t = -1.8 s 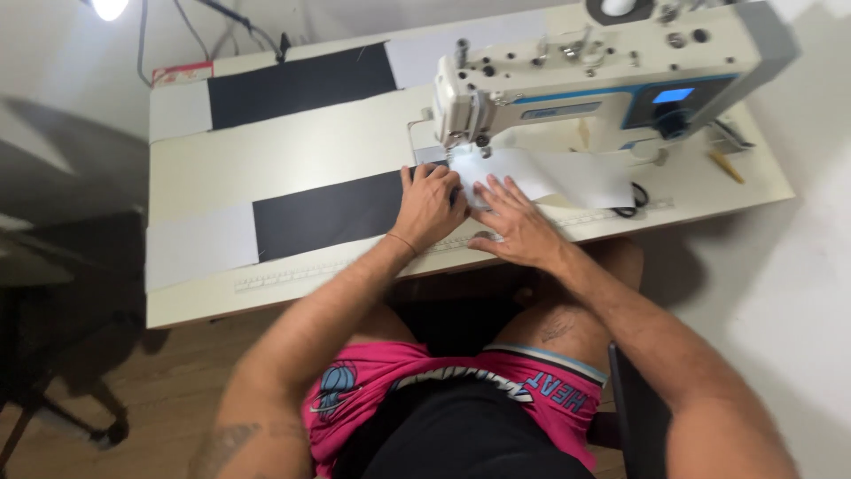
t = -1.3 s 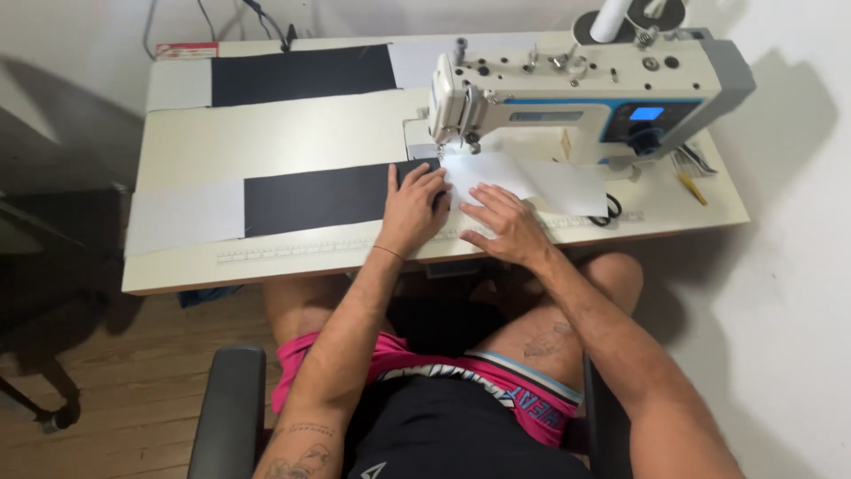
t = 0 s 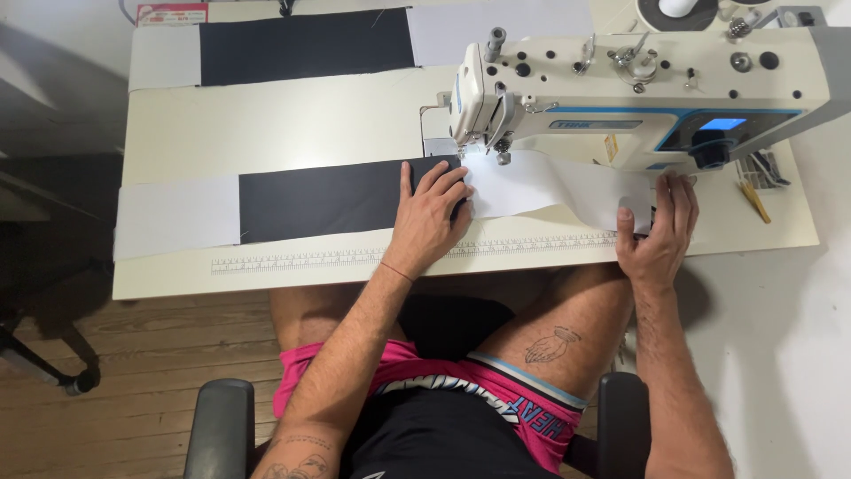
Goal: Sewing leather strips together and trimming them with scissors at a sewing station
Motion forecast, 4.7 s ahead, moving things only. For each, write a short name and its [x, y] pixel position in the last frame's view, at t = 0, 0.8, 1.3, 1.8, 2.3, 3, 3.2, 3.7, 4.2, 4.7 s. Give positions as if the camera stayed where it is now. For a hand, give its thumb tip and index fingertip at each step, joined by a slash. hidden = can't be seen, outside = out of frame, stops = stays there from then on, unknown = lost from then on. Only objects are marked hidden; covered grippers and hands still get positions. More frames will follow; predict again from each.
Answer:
black and white sewn leather strip: [352, 198] [350, 197] [350, 197] [348, 198] [350, 185] [350, 178] [349, 176] [349, 168] [347, 164] [349, 158]
left hand: [468, 206]/[469, 197] [467, 203]/[468, 196] [470, 202]/[469, 189] [471, 200]/[457, 177] [469, 192]/[453, 148] [468, 188]/[453, 143] [468, 185]/[452, 142] [467, 180]/[450, 139] [466, 177]/[449, 131] [466, 172]/[454, 131]
right hand: [621, 208]/[659, 177] [634, 203]/[646, 185] [499, 255]/[511, 214] [467, 262]/[481, 206] [470, 260]/[480, 203] [474, 252]/[482, 196] [473, 249]/[482, 194] [474, 243]/[482, 187] [476, 237]/[482, 182] [479, 230]/[484, 175]

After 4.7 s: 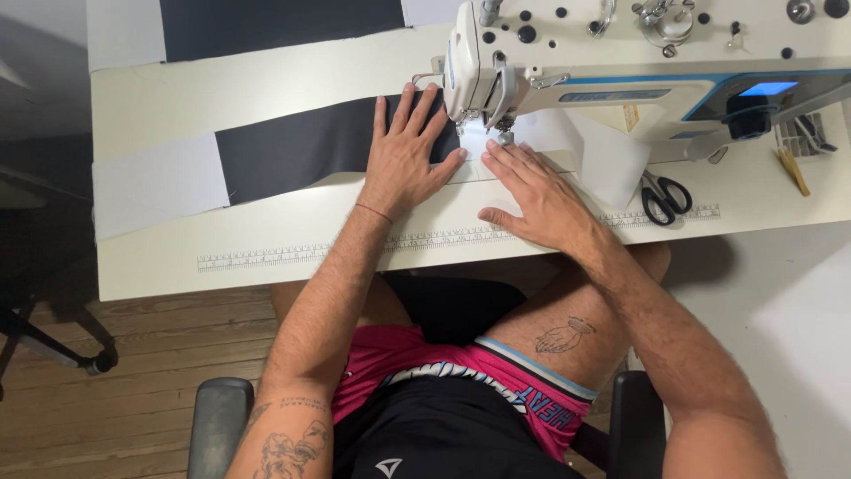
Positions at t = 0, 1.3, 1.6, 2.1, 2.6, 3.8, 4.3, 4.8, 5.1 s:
black and white sewn leather strip: [332, 140] [330, 124] [330, 117] [332, 111] [332, 109] [320, 145] [316, 134] [303, 137] [304, 144]
left hand: [464, 150]/[450, 102] [479, 182]/[455, 85] [478, 180]/[457, 81] [477, 176]/[455, 76] [479, 175]/[456, 77] [474, 163]/[418, 87] [437, 69]/[392, 46] [427, 65]/[414, 61] [419, 60]/[411, 65]
right hand: [479, 216]/[484, 154] [482, 195]/[485, 137] [481, 194]/[485, 134] [650, 189]/[675, 158] [639, 196]/[665, 164] [571, 259]/[580, 227] [648, 268]/[672, 244] [534, 294]/[555, 285] [510, 235]/[508, 247]

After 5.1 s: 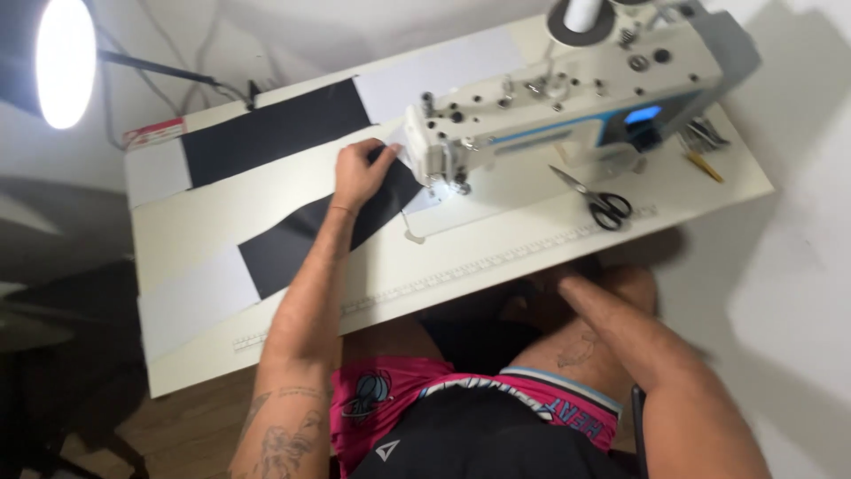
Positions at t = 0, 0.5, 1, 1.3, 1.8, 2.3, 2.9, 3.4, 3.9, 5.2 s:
black and white sewn leather strip: [316, 229] [301, 253] [307, 255] [306, 257] [303, 256] [315, 245] [313, 242] [280, 306] [264, 351] [279, 121]
black-handled scissors: [594, 201] [594, 201] [594, 201] [594, 201] [593, 246] [380, 249] [368, 283] [470, 253] [484, 245] [484, 245]
left hand: [396, 147]/[390, 152] [361, 152]/[359, 157] [296, 194]/[296, 193] [294, 197]/[300, 195] [289, 200]/[296, 197] [298, 203]/[301, 198] [291, 198]/[295, 194] [259, 251]/[267, 255] [297, 407]/[273, 396] [196, 158]/[171, 141]
right hand: [505, 272]/[506, 284] [492, 294]/[499, 299] [487, 327]/[501, 324] [596, 230]/[594, 244] [588, 271]/[610, 265] [396, 229]/[382, 283] [364, 293]/[386, 321] [479, 259]/[479, 244] [258, 228]/[261, 230] [377, 52]/[424, 43]

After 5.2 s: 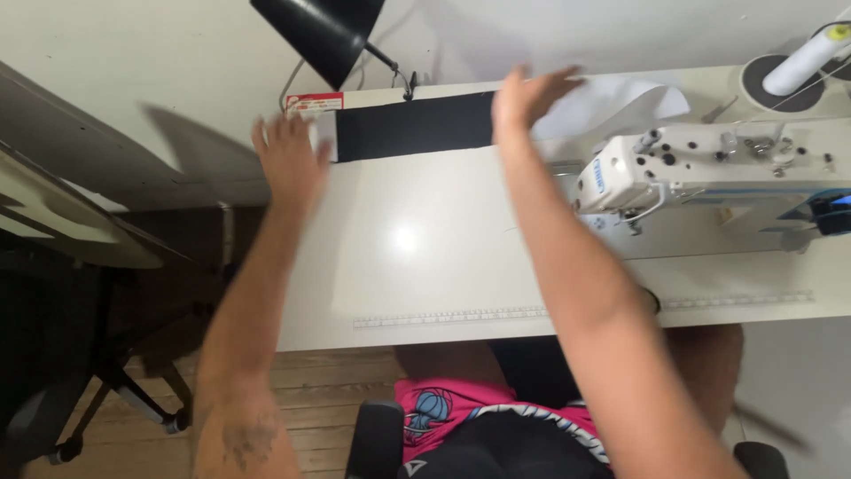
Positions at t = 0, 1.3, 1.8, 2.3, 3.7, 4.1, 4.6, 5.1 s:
black and white sewn leather strip: [415, 126] hidden hidden hidden hidden [367, 87] stops
left hand: [329, 146]/[312, 125] outside outside outside unknown

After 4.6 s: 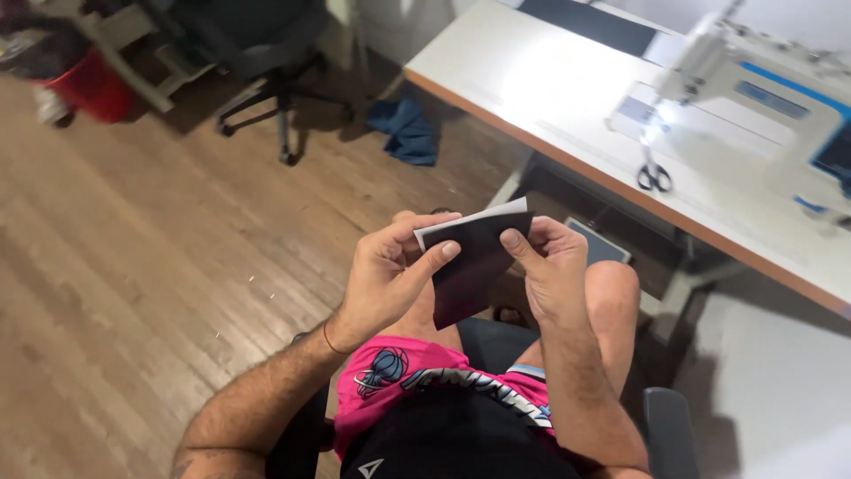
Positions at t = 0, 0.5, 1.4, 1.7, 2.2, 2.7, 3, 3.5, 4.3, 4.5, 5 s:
black-handled scissors: [650, 168] [650, 168] [650, 168] [650, 168] [650, 168] [650, 168] [650, 151] [746, 175] [768, 136] stops
black leather strip: [471, 266] [567, 275] [608, 301] [595, 297] [603, 203] [564, 89] [577, 87] [595, 73] [602, 63] stops
white leather strip: [472, 216] [583, 228] hidden hidden [585, 253] [544, 107] [536, 90] [552, 70] [558, 67] stops
left hand: [454, 246]/[454, 214] [539, 246]/[562, 224] [584, 264]/[615, 253] [573, 262]/[601, 246] [566, 215]/[554, 210] [558, 100]/[571, 87] [566, 105]/[579, 96] [586, 96]/[596, 86] stops
right hand: [499, 230]/[510, 226] [585, 256]/[596, 268] [623, 283]/[633, 301] [617, 274]/[628, 293] [650, 199]/[653, 224] [591, 144]/[621, 147] [631, 159]/[660, 146] [728, 184]/[750, 182] [609, 186]/[601, 196] [605, 247]/[613, 270] [617, 268]/[618, 273]

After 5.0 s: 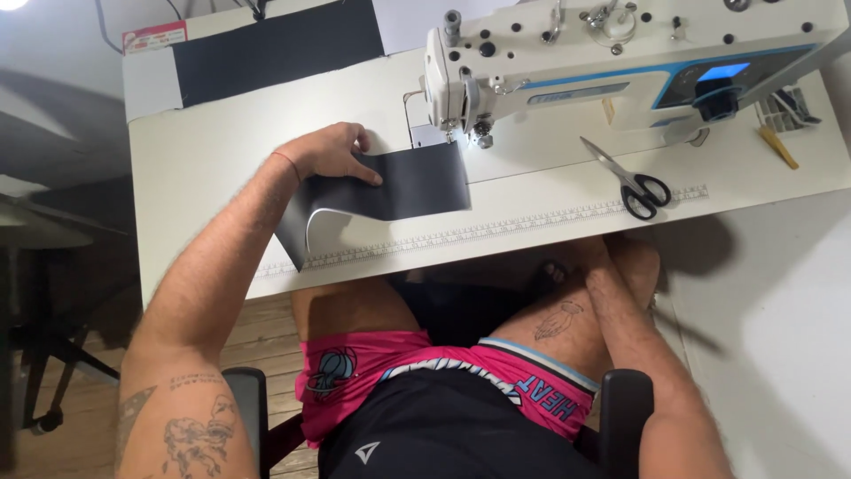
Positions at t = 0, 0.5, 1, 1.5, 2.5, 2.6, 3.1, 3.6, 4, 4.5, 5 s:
black leather strip: [375, 190] [375, 188] [376, 190] [373, 188] [348, 196] stops
left hand: [379, 183]/[366, 148] [381, 183]/[366, 146] [382, 183]/[366, 150] [383, 188]/[362, 153] [459, 184]/[448, 149] [461, 186]/[449, 148] [461, 186]/[449, 148] [462, 187]/[445, 145] [472, 193]/[446, 142] [470, 188]/[445, 136] [470, 186]/[443, 135]
right hand: [537, 263]/[539, 256] [535, 263]/[534, 251] [541, 257]/[537, 239] [458, 236]/[465, 184] [516, 199]/[524, 167] [576, 168]/[595, 137] [615, 171]/[647, 140] [614, 187]/[660, 135] [620, 189]/[659, 139] stops

